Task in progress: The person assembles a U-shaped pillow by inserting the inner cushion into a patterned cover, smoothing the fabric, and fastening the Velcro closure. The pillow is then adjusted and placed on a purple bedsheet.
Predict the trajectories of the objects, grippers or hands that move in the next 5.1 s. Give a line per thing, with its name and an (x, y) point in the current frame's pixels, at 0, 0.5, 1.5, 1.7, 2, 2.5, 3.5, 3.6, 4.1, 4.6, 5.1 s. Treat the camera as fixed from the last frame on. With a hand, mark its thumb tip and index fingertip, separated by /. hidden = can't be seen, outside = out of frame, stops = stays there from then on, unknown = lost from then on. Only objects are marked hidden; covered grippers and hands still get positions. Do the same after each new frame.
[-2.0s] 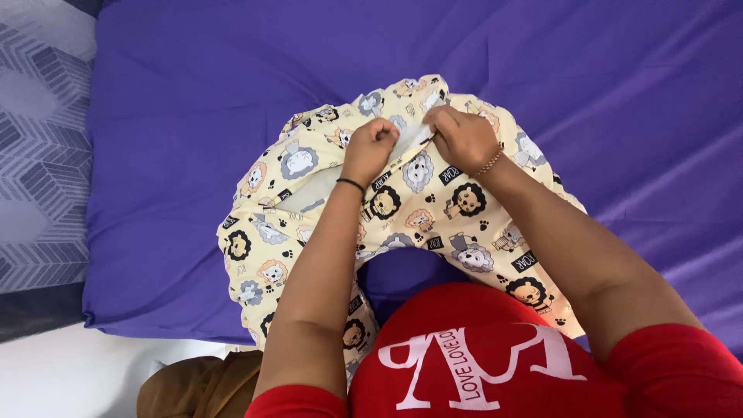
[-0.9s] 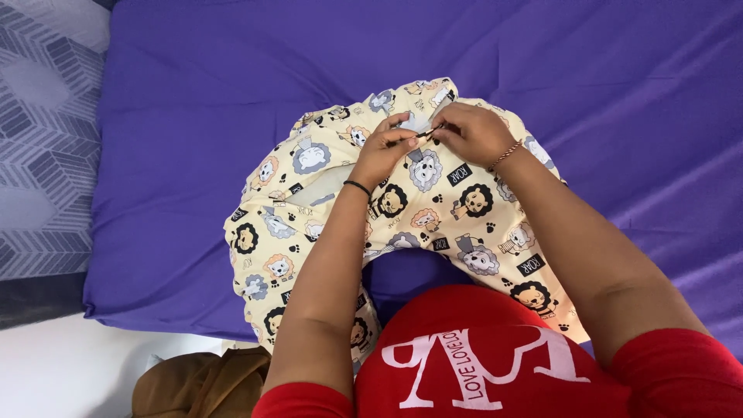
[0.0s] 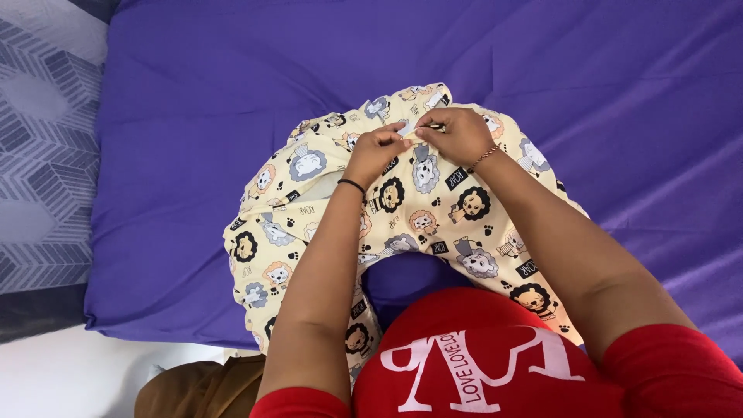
U-shaped lion-print pillow: (404, 209) (404, 208) (404, 205) (404, 205) (403, 206) (404, 208) (392, 221) (388, 217) (334, 246) (350, 211) (383, 223)
left hand: (412, 145)/(408, 144) (408, 142)/(406, 138) (398, 135)/(399, 132) (404, 137)/(405, 133) (403, 140)/(405, 140) (389, 154)/(385, 152) (276, 329)/(250, 331) (279, 330)/(256, 333) (366, 276)/(321, 239) (369, 231)/(362, 205) (258, 303)/(230, 300)
right hand: (420, 132)/(417, 127) (425, 135)/(422, 129) (414, 125)/(412, 118) (413, 127)/(411, 120) (415, 130)/(417, 123) (457, 134)/(463, 110) (549, 272)/(549, 263) (540, 271)/(532, 262) (464, 356)/(458, 330) (525, 224)/(473, 221) (557, 174)/(522, 184)

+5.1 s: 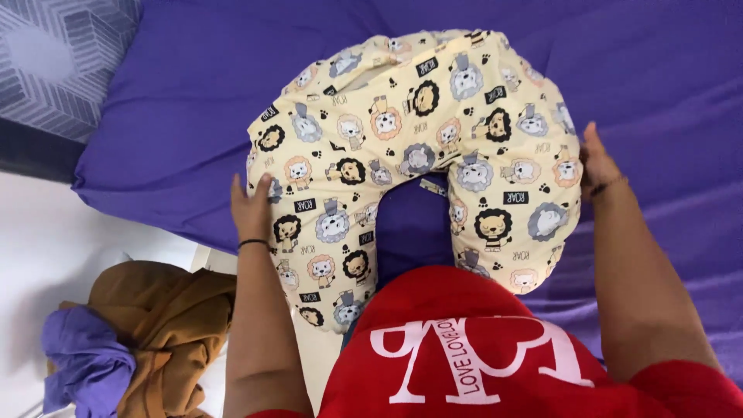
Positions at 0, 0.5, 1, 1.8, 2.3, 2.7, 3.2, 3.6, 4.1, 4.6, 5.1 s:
U-shaped lion-print pillow: (412, 134) (452, 101) (679, 89) (410, 91) (403, 102) (409, 104) (409, 105) (408, 104) (405, 86) (394, 90) (413, 92)
left hand: (272, 175)/(243, 174) (296, 158)/(291, 149) outside (231, 155)/(250, 153) (425, 225)/(426, 180) (418, 240)/(422, 190) (405, 242)/(411, 192) (372, 243)/(354, 209) (308, 170)/(255, 146) (408, 215)/(402, 183) (510, 247)/(510, 226)
right hand: (588, 125)/(548, 141) (657, 130)/(652, 116) unknown

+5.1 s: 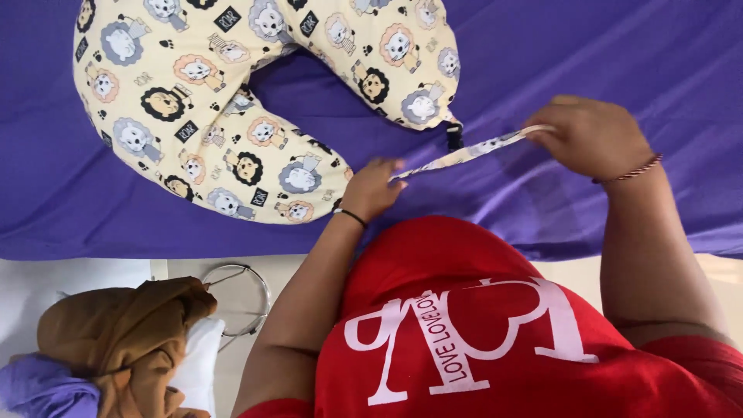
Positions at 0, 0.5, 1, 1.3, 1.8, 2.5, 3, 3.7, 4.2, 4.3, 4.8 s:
U-shaped lion-print pillow: (238, 52) (247, 57) (245, 59) (249, 56) (243, 54) (234, 66) (235, 82) stops
left hand: (406, 185)/(403, 164) (413, 186)/(413, 192) (365, 189)/(370, 174) (416, 199)/(409, 185) (346, 173)/(354, 138) (276, 206)/(263, 156) (341, 198)/(334, 195) (354, 215)/(362, 197) (355, 211)/(356, 209) (360, 209)/(361, 205) (375, 199)/(374, 191)
right hand: (530, 133)/(524, 126) (456, 138)/(453, 134) (554, 75)/(536, 79) (501, 105)/(495, 104) (462, 152)/(444, 146) (384, 204)/(378, 191) (388, 175)/(384, 167) (391, 169)/(384, 167) (389, 172)/(381, 171) (388, 175)/(380, 173) (386, 178)/(379, 178)

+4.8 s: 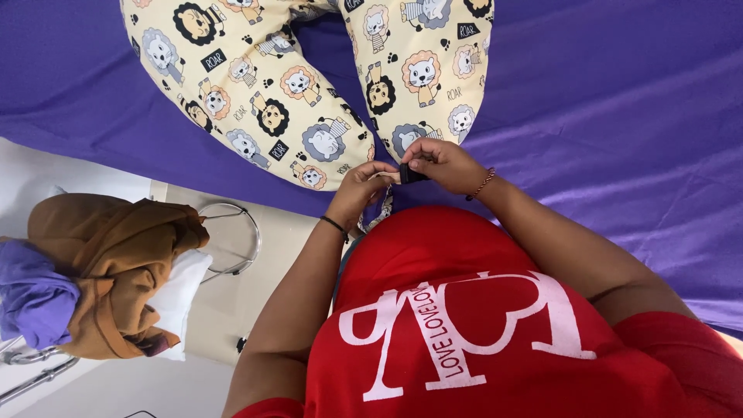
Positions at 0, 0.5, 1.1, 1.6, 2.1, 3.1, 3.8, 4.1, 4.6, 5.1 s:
U-shaped lion-print pillow: (281, 21) (281, 18) (281, 17) (283, 13) (282, 13) (287, 11) stops
left hand: (393, 180)/(394, 171) (399, 169)/(400, 167) (404, 166)/(405, 165) (401, 160)/(398, 160) (405, 163)/(406, 156) (408, 162)/(412, 152) (421, 169)/(423, 159) (419, 171)/(420, 158) (424, 178)/(424, 166) (422, 178)/(422, 165)
right hand: (411, 161)/(403, 159) (412, 160)/(406, 157) (405, 163)/(406, 161) (406, 172)/(406, 164) (409, 161)/(415, 165) (494, 134)/(489, 124) (505, 239)/(496, 250) (478, 184)/(481, 165) (446, 181)/(440, 172) (435, 182)/(438, 176)

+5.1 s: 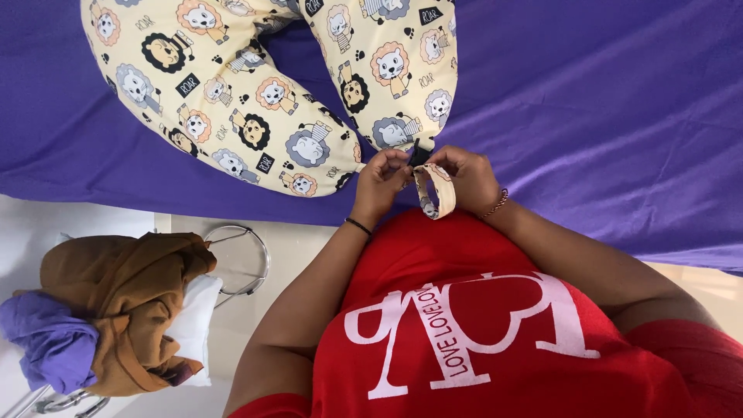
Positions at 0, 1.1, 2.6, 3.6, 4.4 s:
left hand: (409, 168)/(408, 156) (403, 172)/(403, 157) (381, 155)/(379, 147) (339, 131)/(339, 128) (399, 171)/(400, 163)
right hand: (422, 171)/(424, 164) (420, 183)/(427, 177) (416, 186)/(415, 159) (434, 158)/(416, 158) (430, 156)/(433, 145)

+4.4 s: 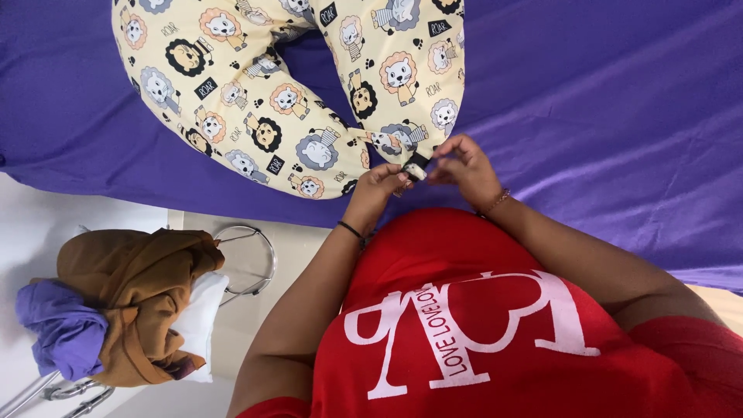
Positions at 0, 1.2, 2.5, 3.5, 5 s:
U-shaped lion-print pillow: (271, 30) (274, 30) (274, 28) (272, 29) (282, 13)
left hand: (406, 177)/(407, 169) (420, 175)/(409, 165) (414, 181)/(405, 160) (390, 186)/(382, 170) (261, 190)/(225, 185)
right hand: (437, 163)/(440, 153) (429, 168)/(428, 175) (517, 122)/(516, 122) (422, 169)/(429, 169) (502, 100)/(520, 79)

